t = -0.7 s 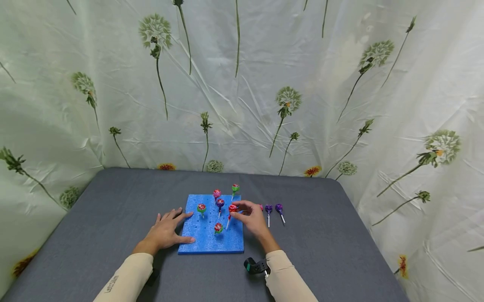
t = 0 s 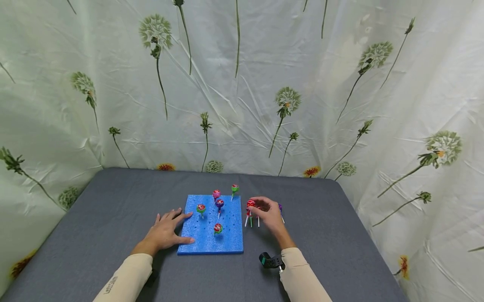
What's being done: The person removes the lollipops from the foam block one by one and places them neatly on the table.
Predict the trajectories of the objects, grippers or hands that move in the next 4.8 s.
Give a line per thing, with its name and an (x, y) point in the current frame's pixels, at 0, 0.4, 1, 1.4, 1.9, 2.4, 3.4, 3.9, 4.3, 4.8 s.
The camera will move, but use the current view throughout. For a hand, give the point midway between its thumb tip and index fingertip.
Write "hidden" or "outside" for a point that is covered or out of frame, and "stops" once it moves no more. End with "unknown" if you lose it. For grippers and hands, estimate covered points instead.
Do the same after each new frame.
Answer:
red lollipop: (250, 205) (260, 203) (275, 202) (284, 201) (292, 203) (290, 206) (287, 209) stops
right hand: (248, 205) (258, 204) (273, 202) (283, 202) (289, 203) (288, 206) stops

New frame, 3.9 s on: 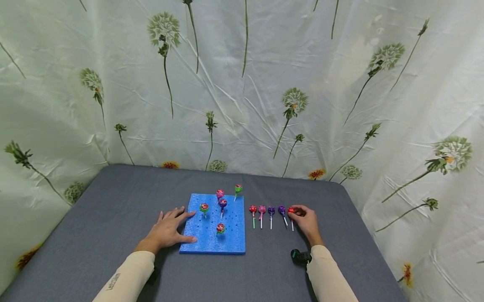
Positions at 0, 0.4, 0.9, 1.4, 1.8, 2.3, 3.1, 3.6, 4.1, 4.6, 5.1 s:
right hand: (289, 212) (289, 212) (289, 211) (288, 208) (279, 209) (258, 213) (229, 223) (217, 230) (218, 231) (217, 230) (223, 224)

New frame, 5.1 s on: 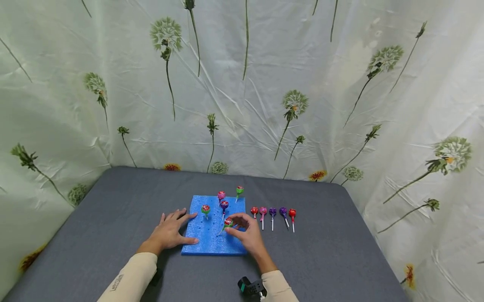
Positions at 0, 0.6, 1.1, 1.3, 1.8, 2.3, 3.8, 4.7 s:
green lollipop: (228, 223) (240, 219) (249, 217) (251, 218) (259, 221) (261, 225) (257, 234) (256, 235)
right hand: (225, 225) (237, 220) (246, 217) (250, 218) (256, 221) (258, 226) (253, 236) (253, 238)

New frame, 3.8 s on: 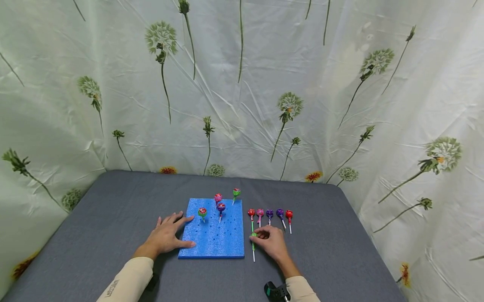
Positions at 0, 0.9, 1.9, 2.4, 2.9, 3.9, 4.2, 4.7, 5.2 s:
purple lollipop: (221, 207) (221, 207) (221, 207) (221, 207) (221, 208) (220, 209) (221, 207) (234, 207) (248, 209)
right hand: (250, 238) (250, 240) (244, 225) (229, 214) (219, 209) (215, 210) (217, 209) (229, 208) (244, 209)

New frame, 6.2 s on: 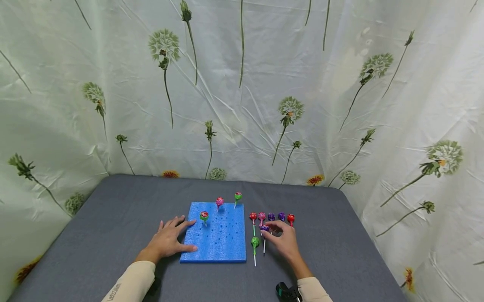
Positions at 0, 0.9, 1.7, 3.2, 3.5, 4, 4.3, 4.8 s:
purple lollipop: (265, 229) (266, 240) stops
right hand: (262, 230) (262, 242) (261, 244) (259, 222) (251, 210) (240, 198) (236, 196) (235, 198)

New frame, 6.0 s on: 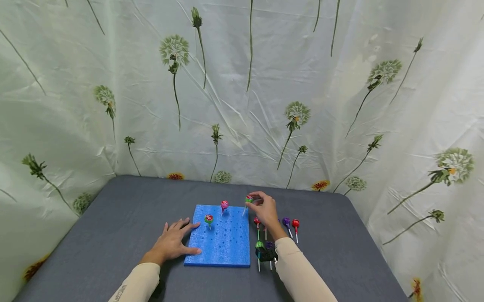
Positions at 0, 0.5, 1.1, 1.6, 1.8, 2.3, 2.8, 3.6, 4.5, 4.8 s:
green lollipop: (249, 200) (255, 204) (267, 217) (279, 225) (282, 230) (283, 243) (280, 246) stops
right hand: (245, 201) (252, 206) (264, 217) (276, 227) (279, 231) (280, 244) (277, 247) (276, 249) (279, 246) (276, 241)

